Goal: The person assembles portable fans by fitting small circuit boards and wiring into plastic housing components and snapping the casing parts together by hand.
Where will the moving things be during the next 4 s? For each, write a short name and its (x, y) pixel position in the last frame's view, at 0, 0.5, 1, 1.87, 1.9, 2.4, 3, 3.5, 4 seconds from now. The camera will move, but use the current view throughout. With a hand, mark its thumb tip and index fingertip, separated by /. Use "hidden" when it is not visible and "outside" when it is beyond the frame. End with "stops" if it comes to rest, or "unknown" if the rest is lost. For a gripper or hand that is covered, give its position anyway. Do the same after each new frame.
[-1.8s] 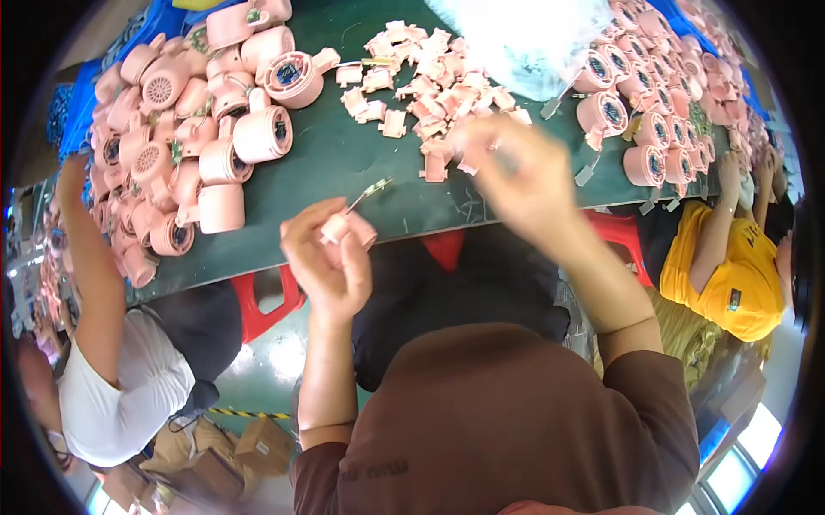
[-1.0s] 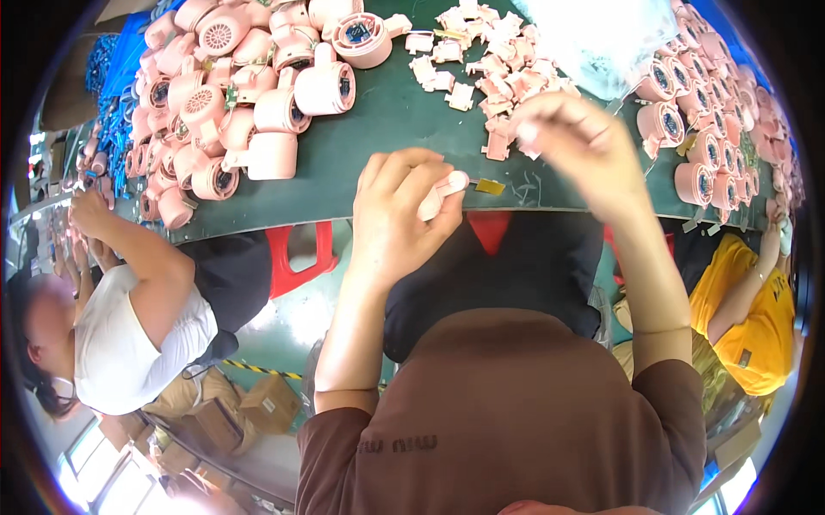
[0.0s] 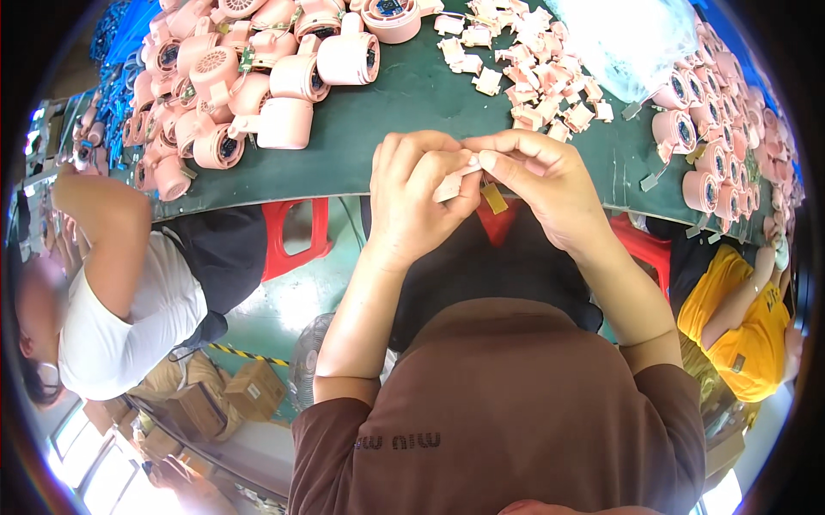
pink fan housing with wired circuit board: (451, 183) (446, 170) (139, 44) hidden hidden hidden hidden hidden hidden
pink fan housing with wired circuit board: (700, 191) (700, 191) (694, 182) (494, 181) (486, 181) (449, 166) (449, 172) (451, 180) (467, 200)
small pink plastic cover: hidden hidden hidden hidden hidden hidden hidden (515, 98) (509, 145)
left hand: (471, 173)/(466, 160) (453, 194)/(445, 146) (158, 32)/(127, 52) (502, 201)/(516, 137) (493, 201)/(509, 140) (461, 169)/(458, 135) (456, 156)/(451, 146) (452, 154)/(447, 145) (451, 133)/(477, 155)
right hand: (487, 157)/(472, 151) (545, 168)/(536, 144) (694, 189)/(706, 160) (529, 200)/(514, 139) (527, 193)/(508, 137) (497, 164)/(489, 152) (503, 150)/(496, 137) (509, 125)/(518, 100) (522, 146)/(505, 127)

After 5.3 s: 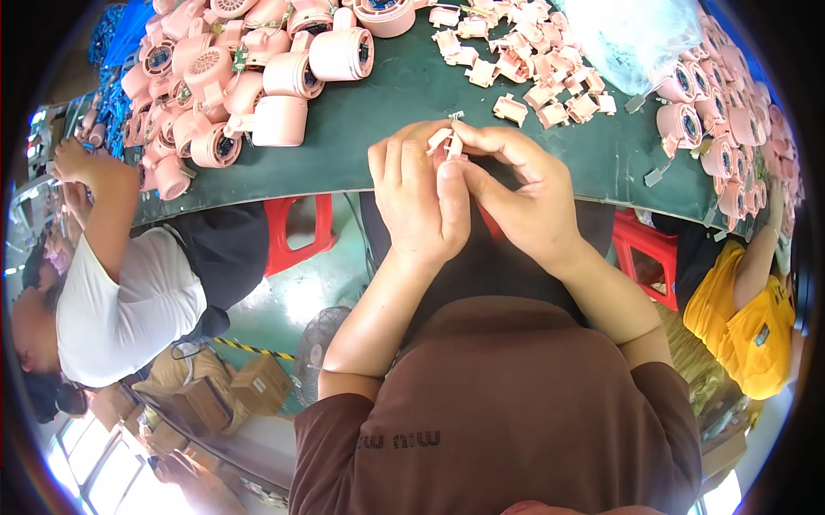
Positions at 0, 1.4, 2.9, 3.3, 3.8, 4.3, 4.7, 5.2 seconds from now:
pink fan housing with wired circuit board: (442, 165) (451, 173) (234, 108) (142, 43) hidden hidden hidden hidden
pink fan housing with wired circuit board: (678, 125) (678, 125) (678, 125) (678, 125) (684, 132) (554, 196) (480, 189) (452, 174)
small pink plastic cover: (454, 145) (469, 159) hidden hidden hidden hidden hidden hidden
left hand: (448, 158)/(446, 128) (467, 170)/(467, 149) (282, 102)/(239, 93) (160, 38)/(140, 46) (441, 119)/(456, 95) (546, 223)/(558, 132) (466, 206)/(496, 153) (470, 172)/(463, 139)
right hand: (458, 168)/(456, 134) (574, 110)/(566, 96) (659, 124)/(674, 89) (654, 137)/(681, 98) (670, 145)/(695, 117) (560, 222)/(552, 179) (530, 167)/(521, 150) (504, 168)/(492, 157)

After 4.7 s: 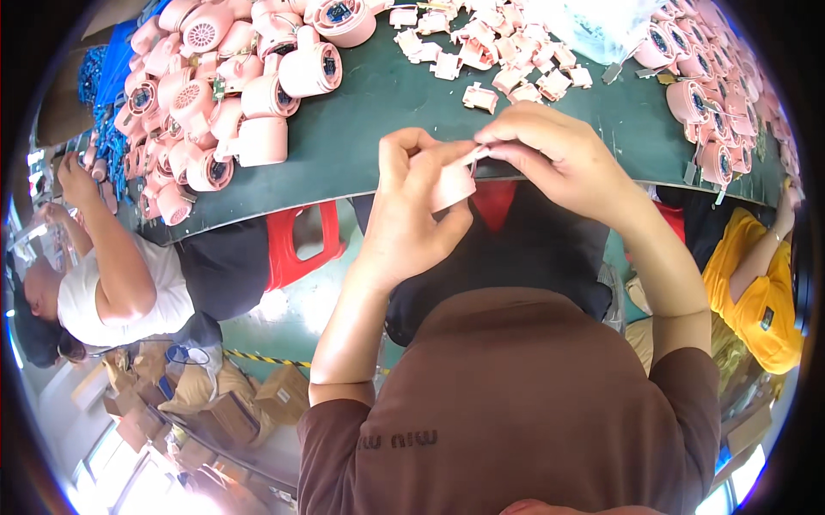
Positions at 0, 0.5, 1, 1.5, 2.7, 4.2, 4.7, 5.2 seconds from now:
pink fan housing with wired circuit board: (450, 183) (422, 172) (416, 177) (425, 181) (425, 178) (437, 171) (484, 175) (458, 161)
small pink plastic cover: (480, 98) (480, 98) (480, 98) (480, 98) (461, 100) (440, 149) (495, 163) (478, 150)
left hand: (447, 201)/(466, 145) (446, 166)/(432, 135) (427, 155)/(416, 140) (428, 153)/(423, 143) (426, 151)/(423, 135) (451, 162)/(441, 132) (491, 171)/(496, 147) (474, 162)/(473, 139)
right hand: (503, 153)/(490, 138) (474, 158)/(458, 149) (441, 147)/(437, 140) (454, 145)/(450, 138) (468, 123)/(448, 83) (448, 174)/(449, 144) (593, 21)/(591, 15) (564, 84)/(557, 72)

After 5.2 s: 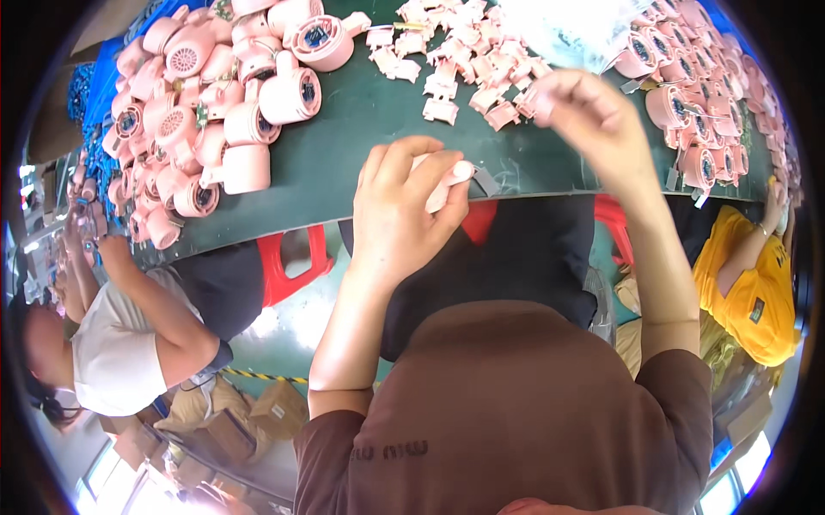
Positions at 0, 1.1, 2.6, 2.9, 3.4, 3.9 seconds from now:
pink fan housing with wired circuit board: hidden hidden (486, 161) (482, 187) (460, 185) (459, 193)
left hand: (456, 184)/(454, 161) (461, 184)/(457, 161) (509, 186)/(480, 133) (493, 198)/(487, 150) (463, 167)/(466, 153) (474, 172)/(469, 161)
right hand: (546, 102)/(538, 90) (474, 163)/(463, 157) (495, 222)/(527, 153) (479, 180)/(481, 143) (498, 167)/(493, 152) (532, 149)/(531, 129)

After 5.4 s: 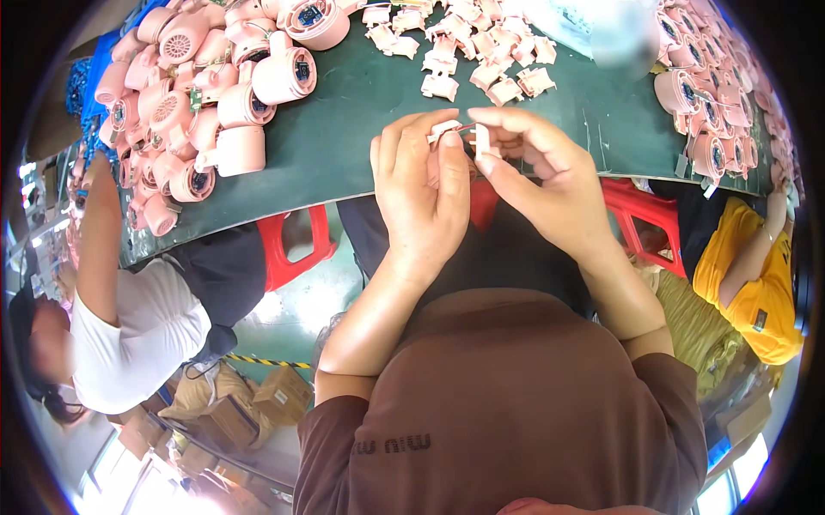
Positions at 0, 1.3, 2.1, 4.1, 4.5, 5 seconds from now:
pink fan housing with wired circuit board: hidden hidden hidden (733, 94) (541, 138) (500, 157)
small pink plastic cover: (483, 142) (451, 155) (471, 154) hidden hidden hidden
left hand: (455, 139)/(450, 118) (459, 163)/(450, 135) (467, 168)/(465, 146) (95, 138)/(74, 150) (531, 205)/(524, 106) (501, 160)/(508, 122)
right hand: (487, 163)/(476, 115) (532, 105)/(522, 98) (566, 46)/(557, 37) (720, 83)/(734, 81) (570, 137)/(551, 122) (470, 190)/(474, 133)

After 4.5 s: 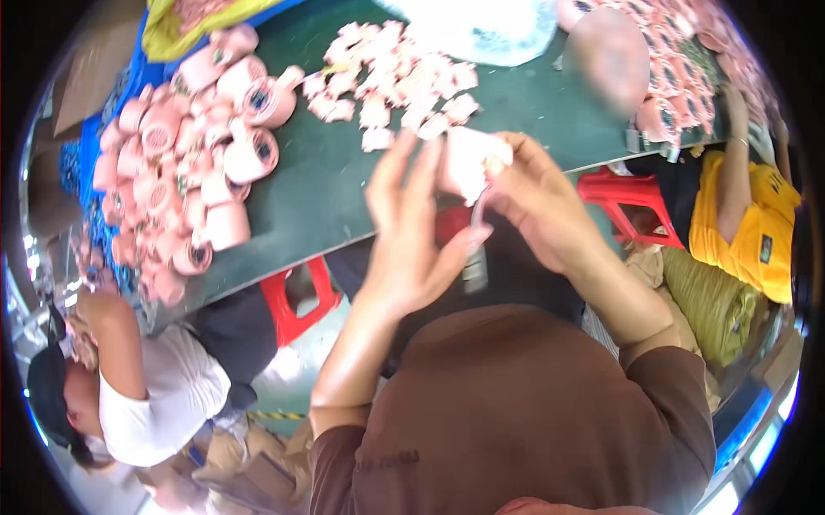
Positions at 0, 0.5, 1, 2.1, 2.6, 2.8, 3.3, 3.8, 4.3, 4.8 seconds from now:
pink fan housing with wired circuit board: (472, 164) (439, 191) (415, 198) (426, 220) (429, 198) (414, 197) (408, 196) (416, 198) (407, 199) (402, 205)
small pink plastic cover: hidden hidden hidden (470, 140) (461, 129) (448, 173) (417, 175) (410, 181) stops
left hand: (479, 226)/(439, 143) (447, 192)/(443, 157) (413, 185)/(413, 170) (422, 183)/(431, 177) (415, 157)/(430, 146) (409, 168)/(406, 156) (408, 188)/(406, 156) (427, 192)/(412, 162) (422, 192)/(412, 167) (419, 196)/(405, 174)
right hand: (493, 156)/(482, 145) (415, 228)/(405, 178) (441, 176)/(435, 164) (480, 138)/(460, 122) (464, 143)/(456, 103) (456, 191)/(438, 155) (423, 194)/(411, 161) (429, 201)/(420, 175) (477, 24)/(475, 19) (458, 140)/(444, 129)

